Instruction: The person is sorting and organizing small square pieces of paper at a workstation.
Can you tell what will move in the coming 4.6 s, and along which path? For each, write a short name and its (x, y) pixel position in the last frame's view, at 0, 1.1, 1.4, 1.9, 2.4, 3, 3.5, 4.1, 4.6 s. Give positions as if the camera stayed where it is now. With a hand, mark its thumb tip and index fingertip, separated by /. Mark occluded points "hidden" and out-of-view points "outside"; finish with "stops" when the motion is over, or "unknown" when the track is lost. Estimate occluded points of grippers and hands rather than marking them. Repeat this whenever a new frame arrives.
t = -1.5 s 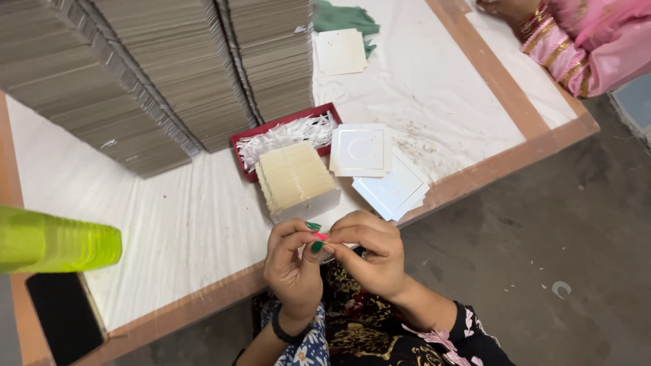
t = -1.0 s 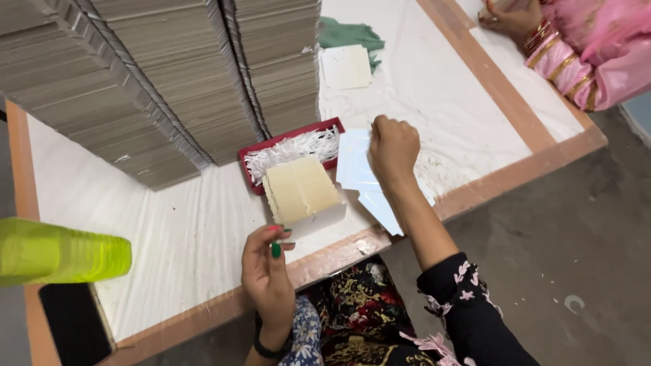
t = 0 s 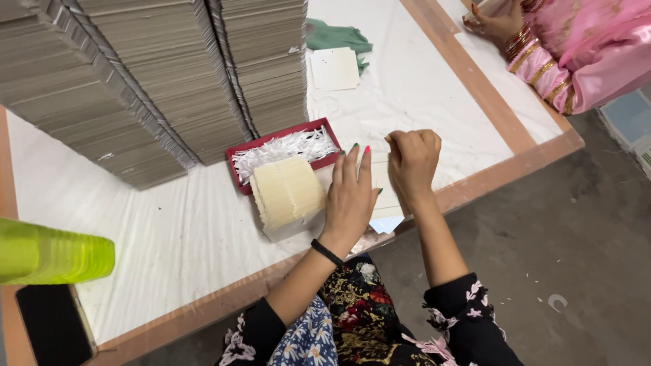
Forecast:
cream square card with printed frame: (382, 186) (354, 229) (335, 234) (341, 234) (351, 236) (360, 230) (337, 210) (316, 193) (315, 203)
cream square card with printed frame: (380, 189) (334, 233) (308, 245) (314, 247) (328, 255) (341, 253) (317, 272) (288, 295) (288, 295)
small white ribbon strip: (387, 138) (358, 240) (341, 244) (343, 255) (356, 243) (352, 247) (370, 254) (347, 234) (332, 249)
left hand: (377, 190)/(363, 149) (331, 235)/(324, 222) (331, 253)/(314, 237) (333, 255)/(321, 248) (323, 249)/(317, 235) (335, 259)/(333, 249) (345, 274)/(352, 258) (334, 268)/(332, 244) (329, 250)/(312, 247)
right hand: (389, 138)/(392, 139) (360, 246)/(363, 241) (344, 250)/(348, 242) (335, 261)/(344, 240) (355, 248)/(358, 245) (354, 249)/(358, 246) (366, 250)/(350, 232) (355, 238)/(351, 233) (331, 278)/(331, 253)

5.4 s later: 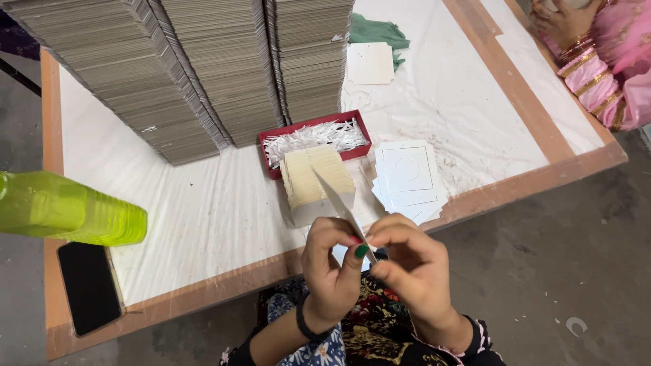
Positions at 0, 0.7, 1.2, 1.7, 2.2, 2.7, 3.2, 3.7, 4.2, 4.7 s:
cream square card with printed frame: (342, 208) (335, 212) (324, 222) (341, 213) (338, 247) (336, 224) (337, 212) (327, 219) (333, 218) (333, 218)
cream square card with printed frame: (344, 252) (344, 252) (344, 252) (336, 247) (330, 249) (329, 219) (332, 215) hidden hidden hidden
small white ribbon strip: (364, 241) (363, 241) (361, 248) (330, 245) (309, 243) (327, 219) (334, 212) (325, 211) (331, 211) (331, 211)
left hand: (364, 247)/(354, 239) (354, 247)/(346, 241) (352, 248)/(344, 244) (336, 268)/(338, 257) (334, 282)/(342, 267) (311, 226)/(309, 217) (326, 222)/(307, 217) (330, 229)/(280, 201) (319, 231)/(270, 212) (313, 228)/(277, 208)
right hand: (374, 268)/(372, 244) (369, 250)/(367, 242) (367, 252)/(367, 245) (376, 197)/(376, 192) (338, 199)/(342, 186) (375, 237)/(375, 228) (352, 243)/(361, 221) (340, 243)/(364, 203) (377, 162)/(374, 143) (348, 143)/(350, 141)

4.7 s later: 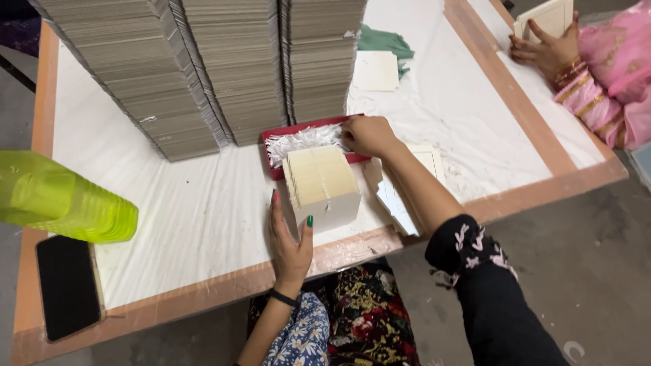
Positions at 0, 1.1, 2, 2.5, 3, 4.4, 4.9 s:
small white ribbon strip: hidden (345, 138) (399, 192) (380, 254) (376, 249) (387, 234) (356, 197)
left hand: (310, 220)/(275, 197) (308, 222)/(281, 199) (364, 232)/(365, 230) (378, 264)/(371, 257) (367, 259)/(353, 236) (382, 251)/(376, 224) (351, 203)/(353, 193)
right hand: (349, 140)/(352, 139) (352, 143)/(347, 140) (403, 198)/(401, 199) (380, 264)/(380, 257) (379, 269)/(382, 244) (389, 247)/(390, 236) (354, 204)/(356, 194)

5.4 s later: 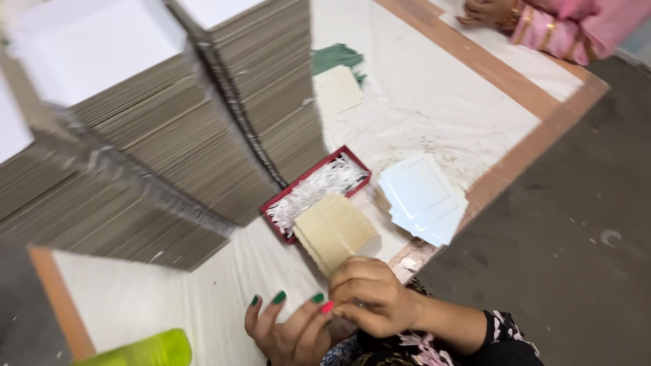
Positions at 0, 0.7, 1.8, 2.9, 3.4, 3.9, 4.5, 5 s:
cream square card with printed frame: (419, 185) (417, 192) (419, 261) (428, 256) (424, 259) (418, 265) (408, 275) (409, 284)
small white ribbon strip: (334, 305) (410, 149) (423, 308) (429, 286) (431, 290) (438, 302) (418, 318) (426, 298)
left hand: (324, 324)/(321, 317) (366, 288)/(347, 257) (425, 314)/(415, 304) (416, 311)/(420, 307) (418, 314)/(421, 311) (432, 317)/(437, 318) (414, 324)/(404, 319) (406, 323)/(386, 319)
right hand: (338, 298)/(334, 295) (412, 147)/(419, 145) (426, 308)/(425, 300) (438, 288)/(441, 289) (437, 288)/(440, 289) (439, 293)/(438, 292) (424, 319)/(423, 312) (432, 296)/(431, 292)

